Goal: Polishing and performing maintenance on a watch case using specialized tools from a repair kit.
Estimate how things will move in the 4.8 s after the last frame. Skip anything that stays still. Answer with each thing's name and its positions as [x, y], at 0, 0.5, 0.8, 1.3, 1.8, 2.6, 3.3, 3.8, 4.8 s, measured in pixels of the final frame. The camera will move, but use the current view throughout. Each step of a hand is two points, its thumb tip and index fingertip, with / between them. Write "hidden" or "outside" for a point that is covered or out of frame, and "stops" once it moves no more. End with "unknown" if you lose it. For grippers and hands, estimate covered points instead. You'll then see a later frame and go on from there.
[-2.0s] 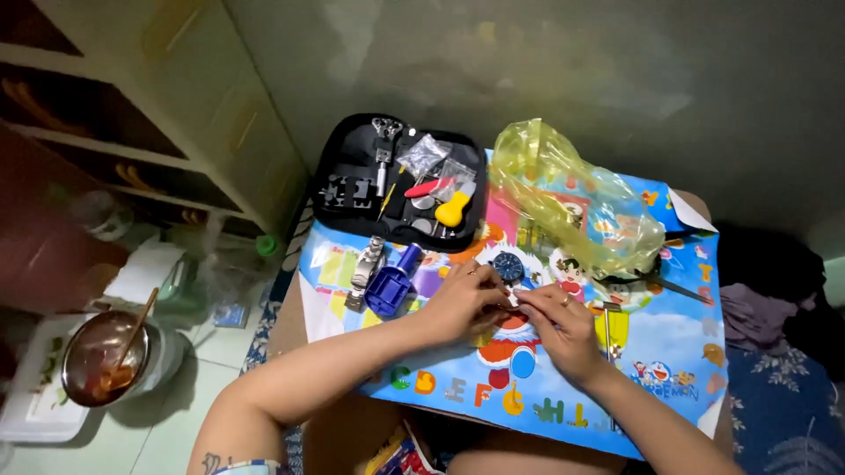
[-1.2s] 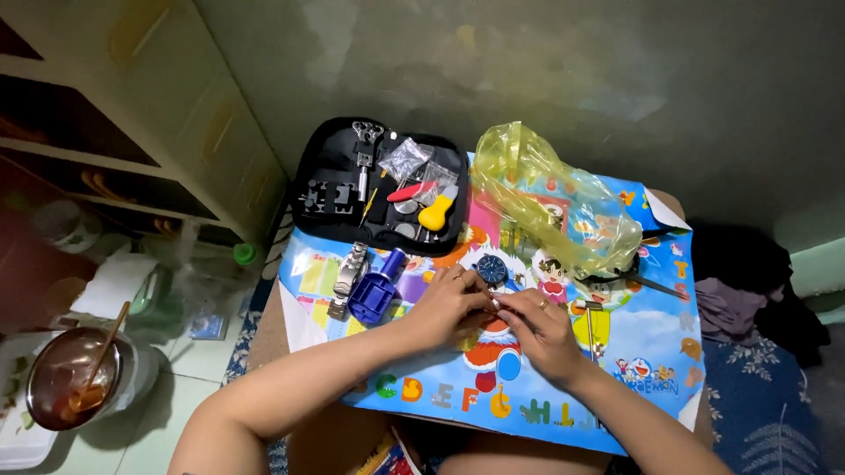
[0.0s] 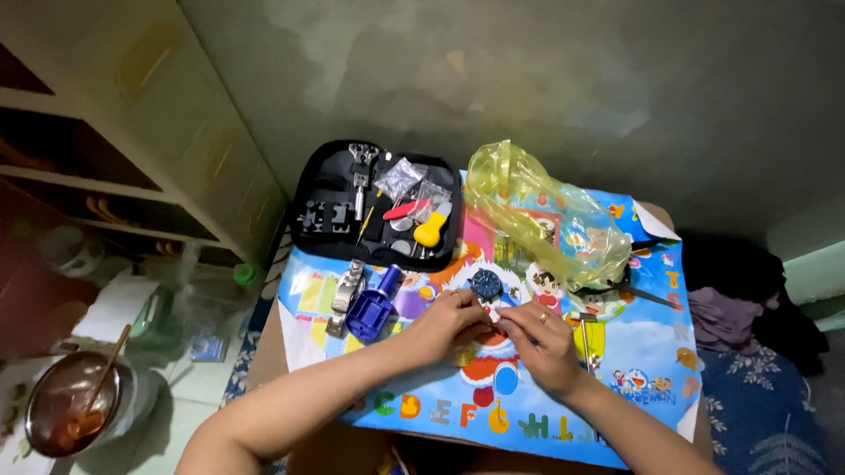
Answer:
left hand: [483, 332]/[488, 328] [484, 329]/[487, 325] [480, 328]/[484, 321] [474, 339]/[484, 319] [484, 332]/[485, 322] [483, 329]/[484, 319] [489, 331]/[490, 318] [490, 329]/[490, 318] [499, 321]/[491, 320]

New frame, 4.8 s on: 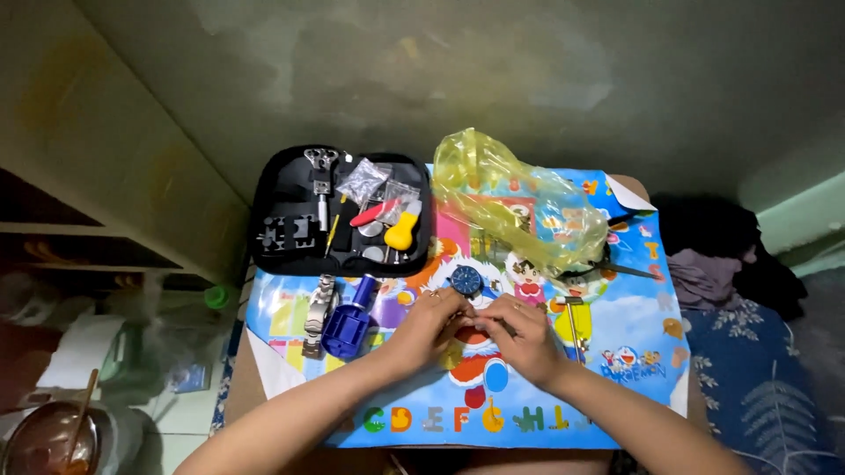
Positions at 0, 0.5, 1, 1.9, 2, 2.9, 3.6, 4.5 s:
left hand: [475, 322]/[467, 321] [465, 314]/[466, 311] [445, 293]/[452, 279] [457, 325]/[464, 313] [459, 325]/[464, 314] [463, 323]/[470, 303] [464, 319]/[471, 304] [470, 315]/[471, 306]
right hand: [480, 314]/[476, 318] [491, 308]/[484, 308] [472, 330]/[467, 337] [480, 343]/[472, 344] [486, 331]/[481, 329] [480, 315]/[476, 316] [478, 317]/[475, 317] [488, 309]/[484, 311]

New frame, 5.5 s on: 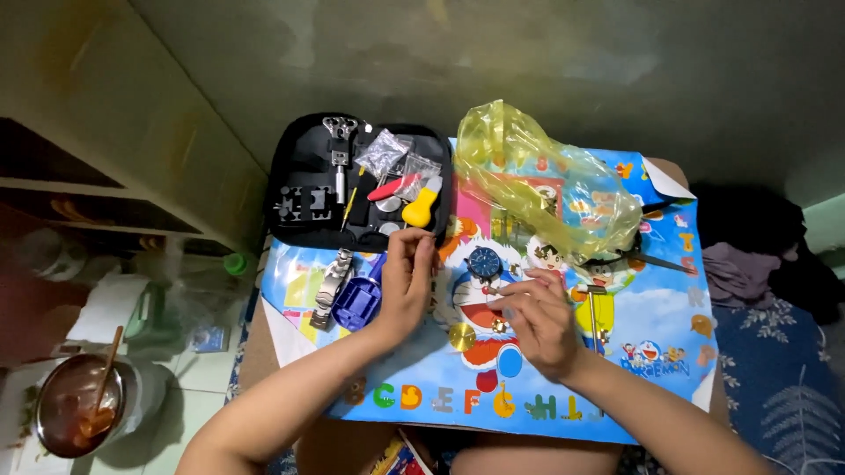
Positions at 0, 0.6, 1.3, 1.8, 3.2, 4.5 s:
left hand: [425, 242]/[432, 237] [375, 224]/[386, 219] [412, 242]/[422, 240] [469, 286]/[469, 280] [480, 307]/[480, 303] [483, 313]/[483, 303]
right hand: [508, 304]/[496, 311] [485, 332]/[488, 341] [514, 331]/[504, 332] [497, 335]/[503, 341] [496, 293]/[489, 300] [490, 304]/[483, 306]

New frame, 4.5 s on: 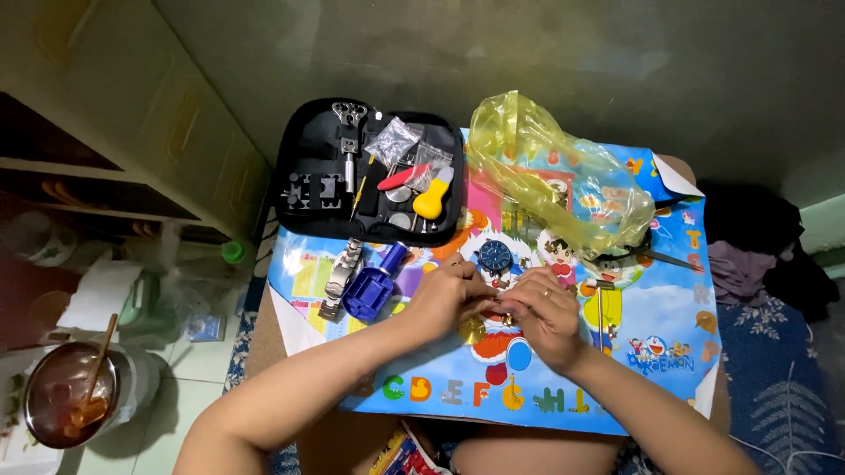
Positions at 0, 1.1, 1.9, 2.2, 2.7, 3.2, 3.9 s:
left hand: [491, 307]/[491, 297] [494, 298]/[496, 284] [469, 254]/[473, 232] [475, 262]/[473, 248] [484, 279]/[487, 270] [483, 283]/[487, 279] [485, 292]/[489, 281]
right hand: [504, 298]/[496, 300] [518, 285]/[509, 287] [516, 273]/[513, 284] [524, 272]/[520, 285] [506, 279]/[505, 276] [507, 288]/[503, 285] [521, 283]/[512, 278]

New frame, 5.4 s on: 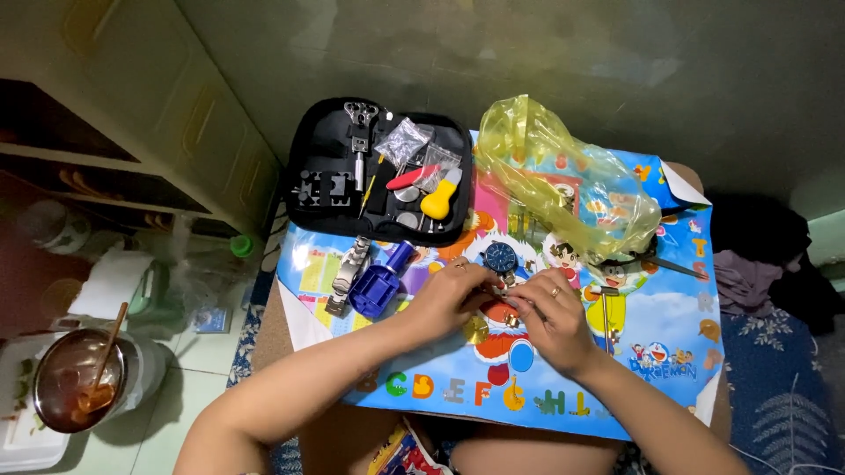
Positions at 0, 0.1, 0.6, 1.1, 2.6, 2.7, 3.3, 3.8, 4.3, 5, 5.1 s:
left hand: [489, 298]/[497, 288] [489, 298]/[496, 287] [493, 297]/[494, 293] [490, 297]/[494, 294] [505, 300]/[508, 288] [503, 295]/[513, 290] [494, 301]/[509, 290] [488, 307]/[505, 288] [489, 306]/[511, 295] [508, 310]/[504, 304] [507, 308]/[503, 301]
right hand: [513, 294]/[507, 294] [511, 294]/[506, 293] [504, 296]/[506, 298] [499, 297]/[502, 301] [525, 282]/[519, 292] [527, 281]/[520, 293] [531, 283]/[523, 293] stops

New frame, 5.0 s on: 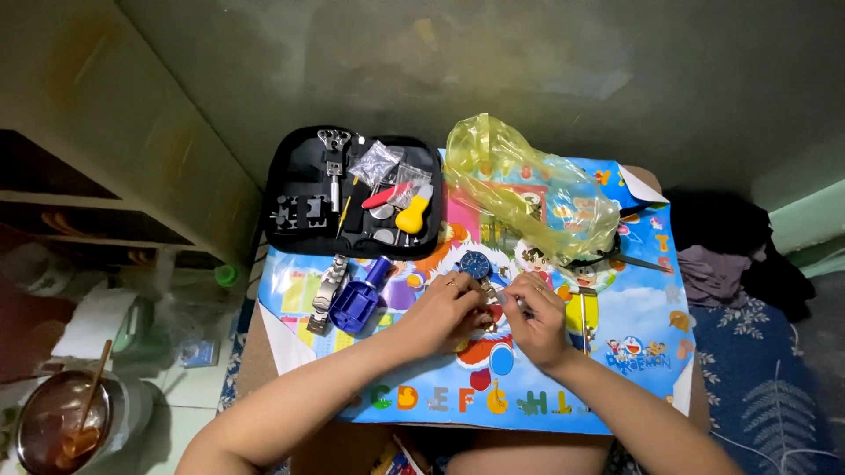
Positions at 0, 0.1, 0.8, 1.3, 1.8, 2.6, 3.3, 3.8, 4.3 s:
small metal pin tool: [511, 298] [511, 298] [506, 299] [499, 298] [499, 298] [493, 298] stops
left hand: [486, 316]/[482, 310] [485, 314]/[480, 308] [466, 301]/[476, 294] [473, 304]/[482, 297] [476, 306]/[476, 298] stops

